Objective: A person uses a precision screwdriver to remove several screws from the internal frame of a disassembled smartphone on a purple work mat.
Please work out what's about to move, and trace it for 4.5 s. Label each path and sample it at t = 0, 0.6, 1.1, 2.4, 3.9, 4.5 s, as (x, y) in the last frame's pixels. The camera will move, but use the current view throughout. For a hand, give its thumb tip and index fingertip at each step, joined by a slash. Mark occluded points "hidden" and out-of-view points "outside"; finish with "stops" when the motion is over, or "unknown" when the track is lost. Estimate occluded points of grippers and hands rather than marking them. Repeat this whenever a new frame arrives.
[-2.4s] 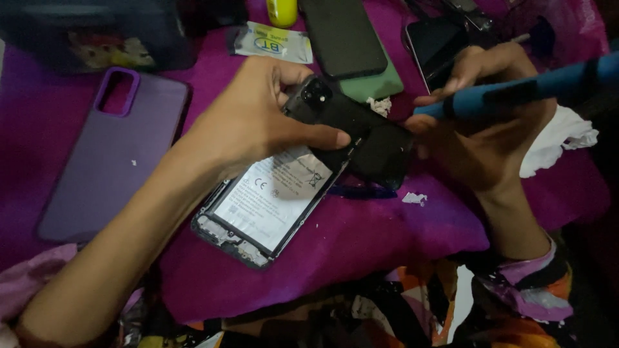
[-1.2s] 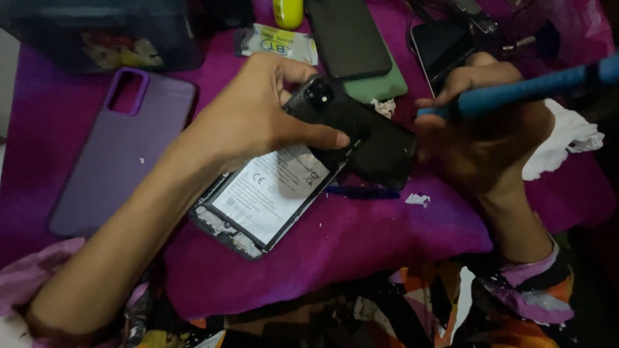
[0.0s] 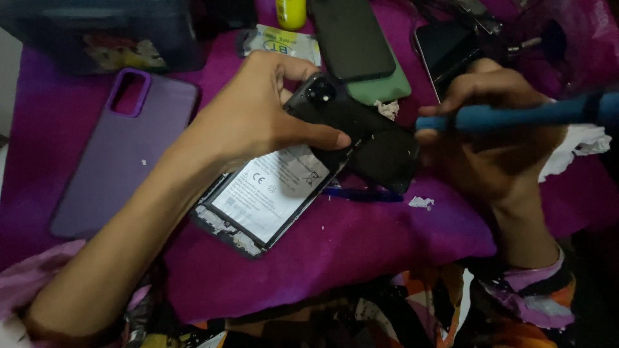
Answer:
blue precision screwdriver: (513, 116) (515, 97) (512, 100) (515, 101) (517, 102) (516, 122)
right hand: (420, 125)/(449, 103) (407, 122)/(437, 104) (414, 124)/(436, 110) (426, 123)/(460, 101) (444, 118)/(446, 104) (422, 136)/(460, 108)

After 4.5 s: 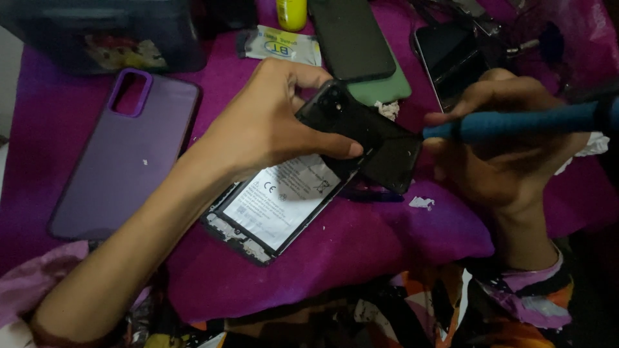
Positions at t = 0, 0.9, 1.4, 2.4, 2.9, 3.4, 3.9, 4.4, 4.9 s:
opened smartphone with exposed battery: (295, 175) (273, 157) (273, 158) (255, 152) (250, 162) (269, 179) (277, 184) stops
blue precision screwdriver: (517, 123) (491, 51) (395, 104) (403, 83) (361, 92) (513, 53) (519, 129) (496, 169) (495, 169)
black phone back cover: (379, 148) (379, 148) (373, 134) (367, 103) (335, 106) (327, 112) stops
left hand: (363, 150)/(360, 127) (342, 135)/(332, 113) (339, 137)/(327, 115) (317, 132)/(288, 114) (310, 149)/(314, 119) (335, 168)/(339, 133) (344, 177)/(338, 149) stops
right hand: (423, 137)/(461, 109) (445, 88)/(456, 70) (376, 178)/(385, 72) (375, 138)/(402, 35) (338, 153)/(356, 48) (465, 86)/(456, 70) (493, 161)/(511, 145) (437, 184)/(475, 151) (434, 191)/(441, 158)

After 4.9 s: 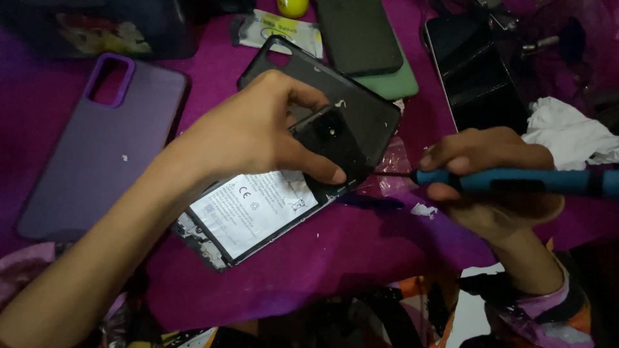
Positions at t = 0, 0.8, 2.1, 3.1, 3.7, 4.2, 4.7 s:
opened smartphone with exposed battery: (274, 187) (257, 93) (226, 71) (227, 84) (226, 84) (241, 94) (240, 96)
blue precision screwdriver: (513, 181) outside outside (462, 76) (442, 76) (427, 76) (443, 93)
left hand: (343, 182)/(340, 150) (314, 53)/(302, 28) outside (283, 29)/outside (286, 29)/outside (298, 44)/(309, 1) (295, 47)/(310, 0)
right hand: (443, 200)/(453, 165) (421, 18)/outside outside (424, 55)/(460, 54) (433, 60)/(448, 68) (431, 58)/(431, 85) (401, 88)/(453, 62)

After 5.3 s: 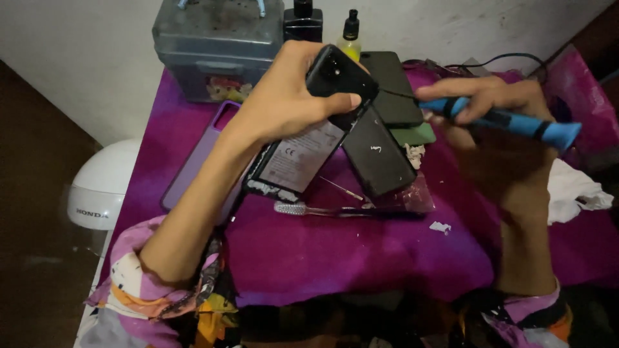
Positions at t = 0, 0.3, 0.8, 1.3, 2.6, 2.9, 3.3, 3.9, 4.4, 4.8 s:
opened smartphone with exposed battery: (311, 128) (320, 140) (334, 147) (341, 152) (342, 165) (341, 166) (340, 166) (342, 179) stops
blue precision screwdriver: (484, 115) (496, 116) (516, 134) (523, 137) (512, 161) (510, 161) (512, 162) (540, 123) (514, 124) (511, 127)
left hand: (358, 98)/(366, 81) (366, 113)/(369, 99) (380, 117)/(386, 104) (386, 127)/(394, 112) (391, 144)/(394, 128) (389, 145)/(393, 132) (391, 147)/(389, 134) (393, 158)/(384, 150) (391, 158)/(392, 147) (392, 159)/(393, 148)
right hand: (427, 119)/(466, 116) (447, 104)/(475, 110) (477, 128)/(481, 114) (445, 111)/(495, 115) (470, 166)/(498, 159) (469, 165)/(494, 160) (471, 167)/(497, 159) (497, 123)/(533, 112) (471, 123)/(508, 117) (472, 125)/(506, 120)

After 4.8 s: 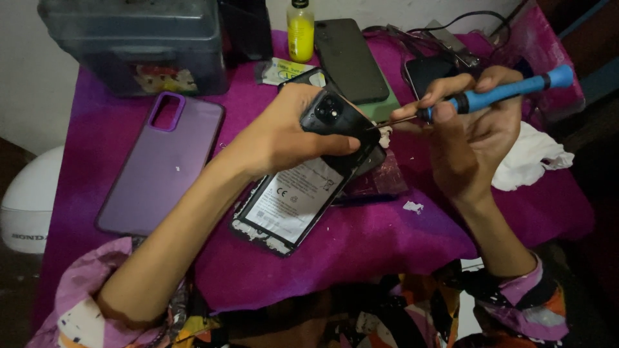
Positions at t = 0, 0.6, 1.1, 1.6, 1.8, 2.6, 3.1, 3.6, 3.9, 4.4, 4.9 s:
blue precision screwdriver: (482, 99) (449, 93) (446, 90) (445, 89) (445, 87) (449, 88) (511, 100) (507, 107) (502, 109) (508, 106) (503, 111)
left hand: (359, 145)/(359, 132) (354, 139)/(351, 100) (364, 129)/(365, 113) (364, 121)/(372, 118) (365, 123)/(369, 120) (366, 123)/(367, 123) (366, 125)/(360, 125) (366, 127)/(361, 129) (366, 126)/(362, 128) (364, 133)/(364, 125) (360, 156)/(367, 111)
right hand: (441, 100)/(476, 91) (430, 90)/(446, 77) (430, 81)/(437, 85) (431, 80)/(441, 79) (429, 81)/(441, 79) (430, 81)/(442, 78) (445, 99)/(481, 76) (429, 107)/(473, 76) (428, 113)/(467, 82) (440, 105)/(480, 79) (431, 116)/(466, 90)

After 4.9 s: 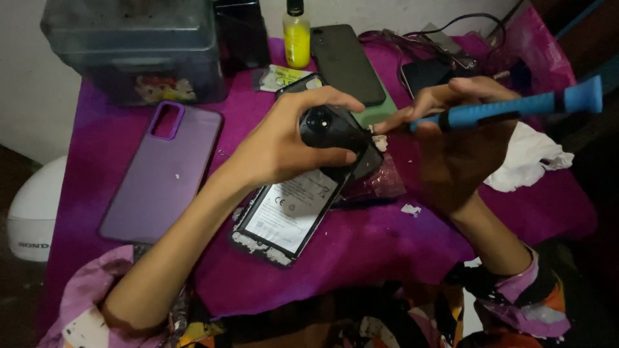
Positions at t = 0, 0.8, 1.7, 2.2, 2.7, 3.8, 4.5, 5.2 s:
blue precision screwdriver: (493, 112) (470, 116) (443, 92) (447, 119) (439, 97) (449, 117) (444, 125) (449, 124)
left hand: (356, 159)/(362, 114) (355, 160)/(362, 116) (354, 134)/(360, 131) (357, 140)/(364, 136) (355, 135)/(359, 129) (357, 150)/(365, 124) (357, 147)/(365, 112) (352, 168)/(358, 90)
right hand: (423, 118)/(456, 92) (402, 129)/(430, 97) (369, 127)/(385, 95) (374, 128)/(415, 99) (394, 123)/(392, 83) (372, 125)/(413, 117) (378, 127)/(408, 105) (382, 142)/(411, 123)

